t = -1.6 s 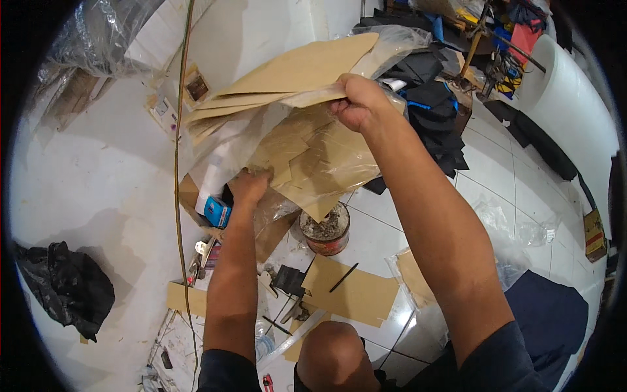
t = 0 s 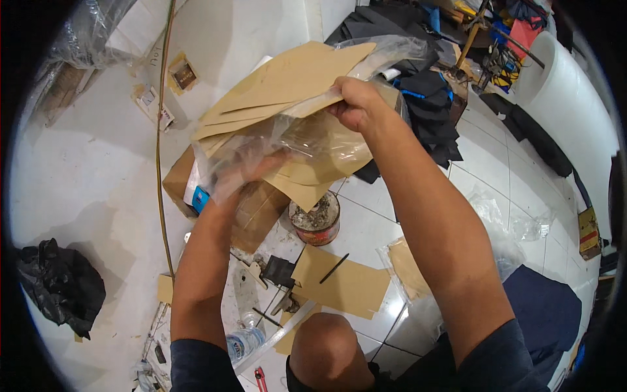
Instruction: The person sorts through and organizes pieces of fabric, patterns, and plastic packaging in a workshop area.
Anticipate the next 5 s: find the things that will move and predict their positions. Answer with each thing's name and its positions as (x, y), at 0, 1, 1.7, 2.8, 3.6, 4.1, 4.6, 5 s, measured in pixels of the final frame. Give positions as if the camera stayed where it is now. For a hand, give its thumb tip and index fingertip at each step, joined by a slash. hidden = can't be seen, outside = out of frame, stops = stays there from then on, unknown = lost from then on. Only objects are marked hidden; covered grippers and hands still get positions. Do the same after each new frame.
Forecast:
stack of cardboard patterns with plastic wrap: (279, 93) (275, 103) (302, 119) stops
clear plastic bag of paper patterns: (413, 271) (413, 271) (413, 271) (443, 256) (548, 254) (512, 221) (434, 117) (323, 29)
left hand: (286, 153)/(274, 123) (252, 121)/(248, 99) (276, 202)/(278, 185) (222, 206)/(217, 186) (216, 233)/(213, 236) (481, 263)/(472, 200) (381, 23)/(376, 29) outside
right hand: (330, 80)/(325, 75) (325, 79)/(319, 79) (470, 209)/(469, 217) (484, 258)/(482, 261) (568, 187)/(556, 179) (498, 198)/(497, 193) (507, 211)/(519, 190) (515, 235)/(515, 235)

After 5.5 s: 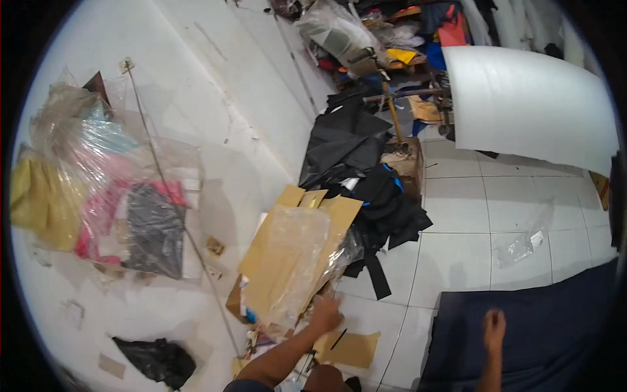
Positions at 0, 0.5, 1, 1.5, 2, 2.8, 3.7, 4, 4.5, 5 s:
left hand: (336, 313)/(337, 297) outside unknown
right hand: (489, 310)/(487, 313) outside unknown

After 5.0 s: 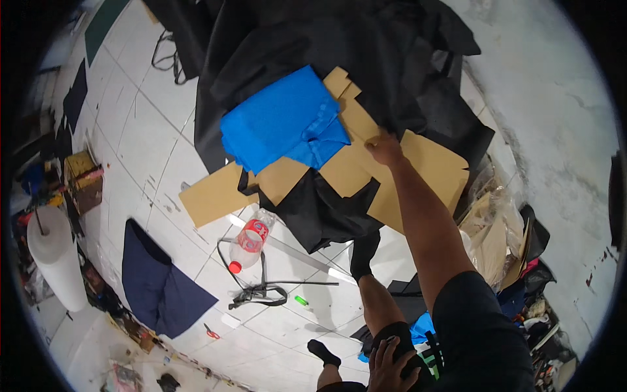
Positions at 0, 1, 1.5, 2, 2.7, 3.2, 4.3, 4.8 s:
T-shaped cardboard pattern pieces: (358, 147) (425, 118) (460, 76) (416, 84) stops
notched cardboard pattern piece: (429, 178) (429, 178) (429, 178) (429, 178) (390, 210) (381, 175) (377, 160) (377, 160)
left hand: (415, 366)/(410, 351) (402, 366)/(401, 353) (399, 364)/(398, 352) (407, 360)/(407, 348) (389, 358)/(390, 348) (385, 357)/(388, 349) (300, 359)/(289, 349) (308, 365)/(296, 353)
right hand: (364, 142)/(378, 124) (527, 107)/(526, 100) (568, 139)/(562, 135) (404, 249)/(414, 218) (386, 267)/(385, 254) (393, 228)/(402, 210) (445, 312)/(445, 308) (495, 269)/(497, 261)

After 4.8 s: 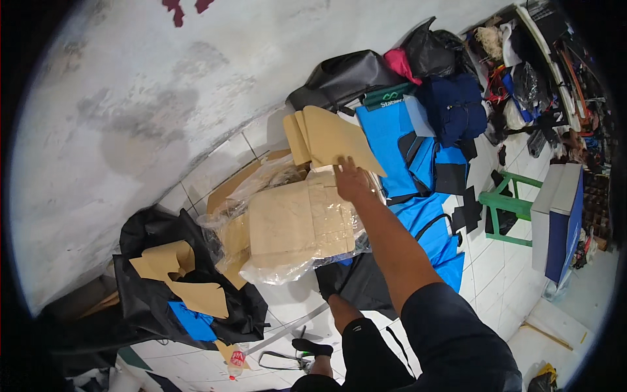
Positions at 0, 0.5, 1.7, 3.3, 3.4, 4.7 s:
large square cardboard pattern sheet: (341, 140) (319, 165) (231, 268) (309, 222) (308, 222) (322, 224)
left hand: outside/(294, 391) outside (299, 382)/(295, 379) (300, 381)/(299, 382) (300, 382)/(299, 383) (330, 374)/(311, 365)
right hand: (338, 176)/(334, 164) (316, 222)/(309, 208) (281, 280)/(274, 267) (363, 222)/(363, 214) (363, 222)/(363, 213) (376, 228)/(382, 225)

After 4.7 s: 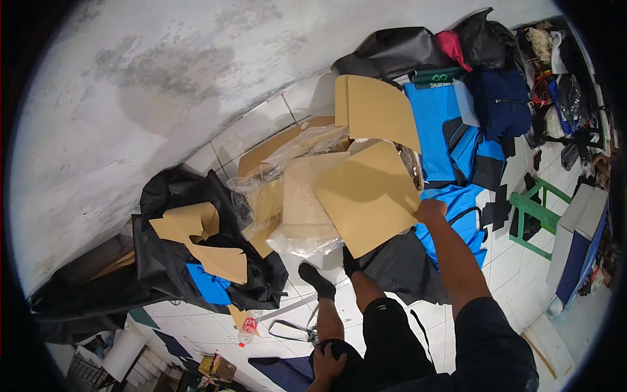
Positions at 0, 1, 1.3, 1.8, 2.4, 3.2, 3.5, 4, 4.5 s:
large square cardboard pattern sheet: (367, 197) (364, 181) stops
rounded-corner cardboard pattern sheet: (382, 111) (448, 105) (449, 128) (462, 167) (435, 132) (475, 100) (389, 95) (382, 102) (362, 136)
cardboard pattern sheet: (342, 101) (342, 101) (342, 101) (342, 101) (342, 101) (342, 101) (342, 101) (342, 101) (347, 137)
left hand: (346, 351)/(329, 340) (348, 349)/(329, 339) (342, 349)/(324, 336) (335, 345)/(320, 337) (333, 346)/(317, 338) (331, 343)/(315, 337) (333, 344)/(319, 339) (332, 352)/(320, 348) (324, 334)/(313, 328)
right hand: (419, 210)/(425, 207) (466, 132)/(466, 124) (472, 154)/(472, 147) (483, 193)/(479, 186) (455, 163)/(451, 157) (482, 127)/(482, 120) (408, 123)/(406, 106) (386, 124)/(382, 112) (409, 176)/(406, 151)

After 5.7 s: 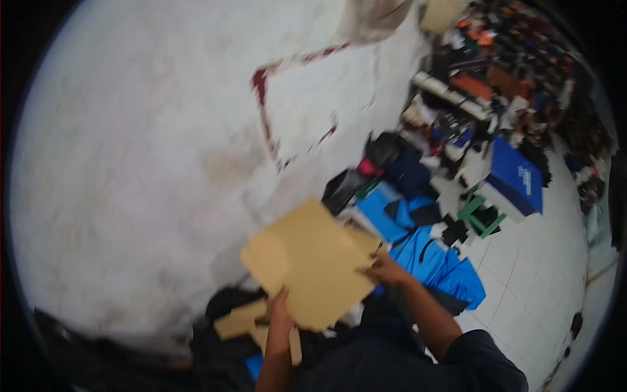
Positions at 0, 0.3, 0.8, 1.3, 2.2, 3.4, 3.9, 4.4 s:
rounded-corner cardboard pattern sheet: (312, 263) (306, 266) (286, 271) (291, 268) (293, 271) (290, 296) (266, 322) (296, 384)
cardboard pattern sheet: (273, 267) (252, 280) (252, 316) (255, 223) (250, 225) hidden hidden hidden
left hand: (286, 286)/(287, 278) (292, 294)/(289, 284) (288, 303)/(288, 292) (296, 301)/(295, 289) (295, 305)/(296, 293) (270, 317)/(268, 304) (262, 338)/(259, 331) (293, 391)/(287, 390)
right hand: (361, 268)/(366, 255) (361, 257)/(362, 251) (344, 271)/(342, 267) (348, 260)/(345, 259) (340, 275)/(337, 269) (345, 301)/(327, 302) (372, 304)/(368, 294) (382, 296)/(387, 295)

